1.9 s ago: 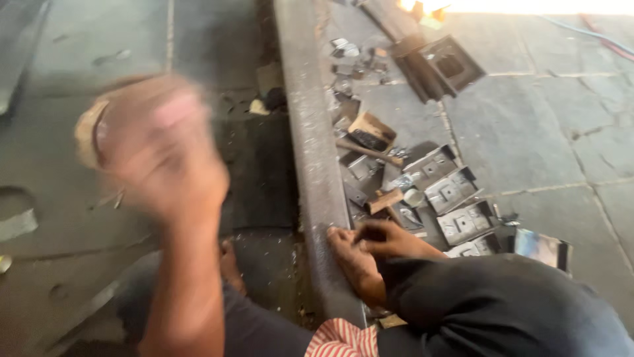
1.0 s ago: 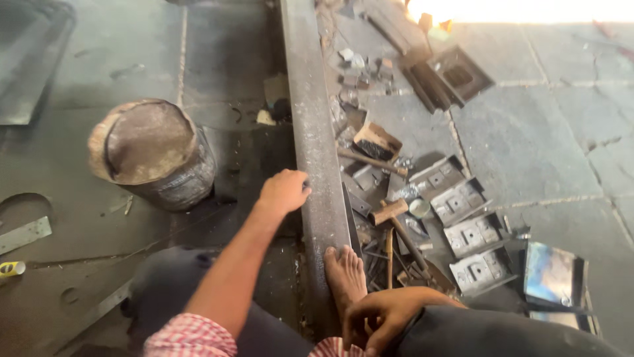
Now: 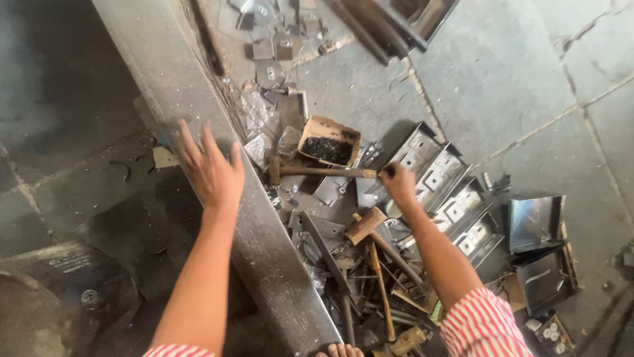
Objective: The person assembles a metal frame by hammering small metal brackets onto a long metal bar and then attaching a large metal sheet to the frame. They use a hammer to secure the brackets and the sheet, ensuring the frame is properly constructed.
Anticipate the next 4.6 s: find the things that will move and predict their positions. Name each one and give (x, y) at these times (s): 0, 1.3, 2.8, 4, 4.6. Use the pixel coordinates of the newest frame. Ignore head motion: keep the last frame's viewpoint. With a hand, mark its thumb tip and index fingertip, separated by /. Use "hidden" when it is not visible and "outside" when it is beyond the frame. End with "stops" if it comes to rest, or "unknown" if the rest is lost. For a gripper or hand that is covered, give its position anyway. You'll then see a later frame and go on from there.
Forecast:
short thick steel punch: hidden hidden hidden (217, 302) (244, 303)
small narrow metal bracket: hidden hidden (264, 243) (250, 229) (250, 229)
small narrow metal bracket: hidden hidden (250, 248) (240, 235) (240, 235)
small narrow metal bracket: hidden hidden (256, 239) (265, 267) (265, 267)
left hand: (240, 151)/(210, 134) (243, 154)/(212, 135) (233, 248)/(229, 239) (231, 291)/(223, 282) (255, 290)/(248, 283)
right hand: (375, 184)/(378, 180) (374, 139)/(377, 135) (245, 251)/(237, 245) (381, 230)/(383, 224) (373, 258)/(386, 250)

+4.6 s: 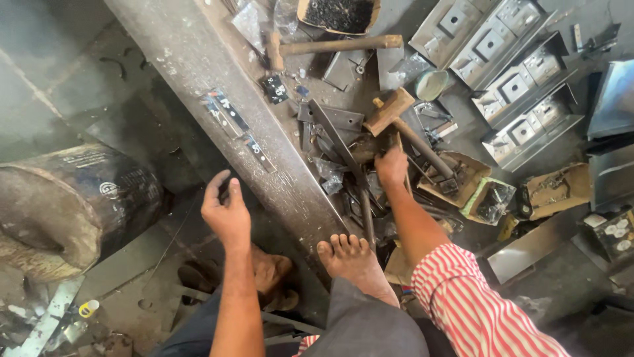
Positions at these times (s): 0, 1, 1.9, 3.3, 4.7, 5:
heavy steel hammer with wooden handle: (367, 210) (358, 194) (418, 205) (324, 167) (226, 158) (323, 157)
short thick steel punch: (224, 190) (202, 181) (213, 171) (227, 184) (193, 140) (191, 130)
small narrow metal bracket: (260, 154) (251, 154) (256, 161) (262, 169) (239, 160) (239, 160)
left hand: (234, 179)/(227, 171) (215, 183)/(211, 169) (224, 177)/(215, 159) (232, 181)/(223, 179) (198, 141)/(186, 127) (201, 140)/(187, 126)
right hand: (380, 146)/(398, 137) (366, 225)/(369, 223) (430, 244)/(433, 232) (343, 191)/(360, 192) (286, 185)/(303, 184) (289, 192)/(302, 179)

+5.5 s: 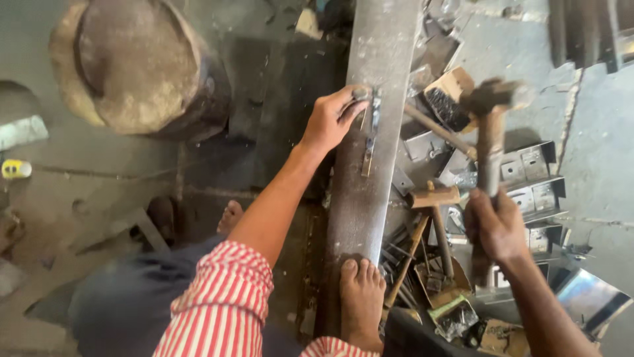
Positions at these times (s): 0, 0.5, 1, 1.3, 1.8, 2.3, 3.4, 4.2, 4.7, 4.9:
heavy steel hammer with wooden handle: (488, 159) (458, 174) (528, 149) (515, 131) (440, 181) (403, 263) (403, 268) stops
short thick steel punch: (357, 97) (372, 96) (370, 104) (373, 107) (370, 95) (374, 88) (352, 105) (383, 64) (372, 67) (345, 117)
thick steel plate with two holes: (401, 180) (401, 180) (401, 180) (401, 180) (401, 180) (401, 180) (426, 104) (385, 56) (388, 71) (388, 71)
small narrow metal bracket: (375, 111) (373, 121) (369, 120) (376, 118) (387, 115) (397, 112) (388, 117) (382, 88) (388, 99) (388, 99)
small narrow metal bracket: (365, 117) hidden hidden hidden hidden (378, 107) (362, 147) stops
left hand: (365, 106)/(365, 93) (377, 105)/(376, 86) (375, 110)/(376, 90) (375, 109)/(378, 90) (379, 108)/(379, 94) (382, 108)/(371, 77) (377, 103)/(368, 101) (387, 73)/(382, 56) (391, 78)/(374, 62) (355, 118)/(350, 116)
right hand: (469, 192)/(470, 208) (451, 200)/(453, 217) (479, 199)/(478, 212) (455, 194)/(458, 201) (437, 230)/(438, 230) (402, 261)/(412, 256) (413, 142)/(432, 128) (386, 101)/(391, 92) (413, 136)/(420, 127) (454, 170)/(455, 168)

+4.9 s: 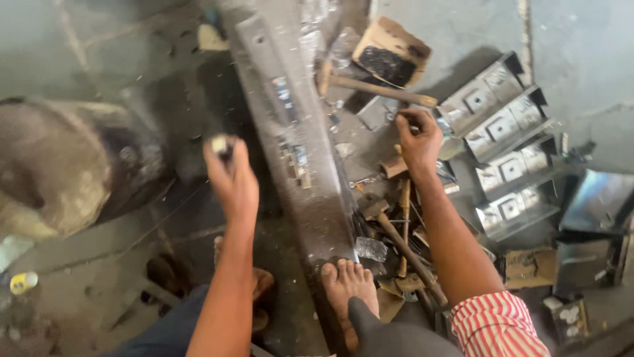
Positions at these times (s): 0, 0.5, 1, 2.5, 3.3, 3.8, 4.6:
heavy steel hammer with wooden handle: (400, 245) (400, 245) (400, 245) (438, 218) (472, 216) (472, 216) (397, 214)
short thick steel punch: (222, 150) (314, 220) (315, 217) (319, 223) stops
long thin steel punch: hidden hidden hidden hidden hidden (394, 190) (197, 73)
left hand: (237, 142)/(233, 140) (327, 221)/(323, 206) (329, 214)/(323, 206) (327, 204)/(325, 200) (339, 200)/(338, 194) (400, 219)/(390, 191) (236, 86)/(226, 75)
right hand: (394, 118)/(395, 114) (391, 201)/(393, 195) (412, 215)/(414, 210) (397, 236)/(403, 225) (376, 244)/(373, 235) (415, 187)/(410, 182) (409, 229)/(414, 221)

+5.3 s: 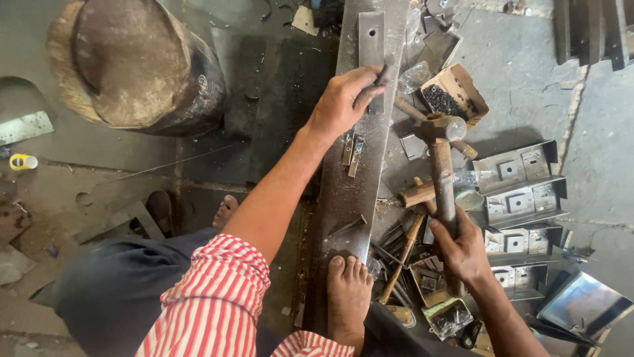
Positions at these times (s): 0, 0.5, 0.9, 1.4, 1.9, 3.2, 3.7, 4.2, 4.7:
heavy steel hammer with wooden handle: (443, 183) (458, 143) (446, 143) (431, 144) (420, 130) (426, 154) (432, 153) (436, 151) (438, 151)
long thin steel punch: (380, 76) (386, 84) (387, 82) (350, 65) (343, 56) (351, 108) (374, 118) (386, 95) (387, 38)
small narrow metal bracket: (370, 96) (370, 96) (370, 96) (370, 96) (379, 90) (360, 114) (359, 109) (359, 104) (359, 98)
small narrow metal bracket: (348, 149) (348, 149) (348, 149) (348, 149) (348, 149) (348, 149) (362, 146) (370, 114) (379, 80)
left hand: (385, 91)/(388, 76) (384, 91)/(390, 77) (384, 92)/(387, 85) (366, 78)/(362, 71) (364, 70)/(365, 64) (357, 123)/(348, 113) (370, 124)/(368, 117) (387, 96)/(385, 92) (378, 53)/(371, 43)
right hand: (441, 227)/(440, 220) (485, 195)/(487, 200) (489, 188)/(491, 205) (436, 166)/(445, 176) (422, 174)/(428, 180) (427, 188)/(426, 195) (429, 186)/(428, 187) (434, 185)/(435, 196) (433, 184)/(433, 191)

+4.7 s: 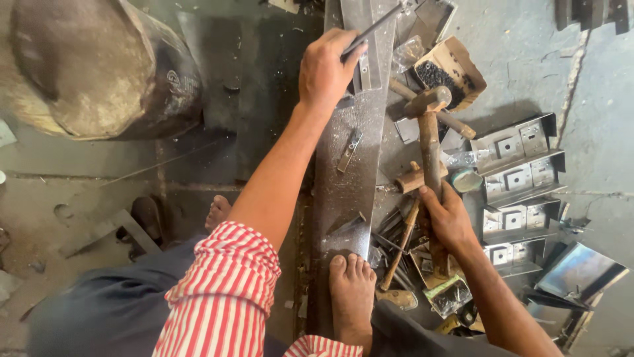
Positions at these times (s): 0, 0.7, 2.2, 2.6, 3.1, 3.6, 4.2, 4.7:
heavy steel hammer with wooden handle: (431, 157) (433, 144) (426, 112) (423, 108) (443, 130) (442, 128) stops
long thin steel punch: (374, 27) (357, 32) (344, 34) (321, 19) (338, 8) (337, 48) (302, 85) (391, 105)
small narrow metal bracket: (365, 71) (356, 75) (363, 62) (365, 52) (387, 32) (368, 49) (344, 99) hidden
left hand: (365, 43)/(356, 31) (367, 51)/(364, 42) (360, 48)/(357, 39) (340, 29)/(339, 26) (350, 32)/(340, 29) (341, 65)/(337, 55) (325, 111)/(309, 102) (363, 107)/(364, 109)
right hand: (423, 185)/(422, 191) (434, 186)/(434, 191) (427, 146)/(437, 150) (418, 140)/(428, 148) (434, 149)/(438, 164) (435, 148)/(436, 160) (431, 150)/(432, 161) (437, 144)/(437, 155)

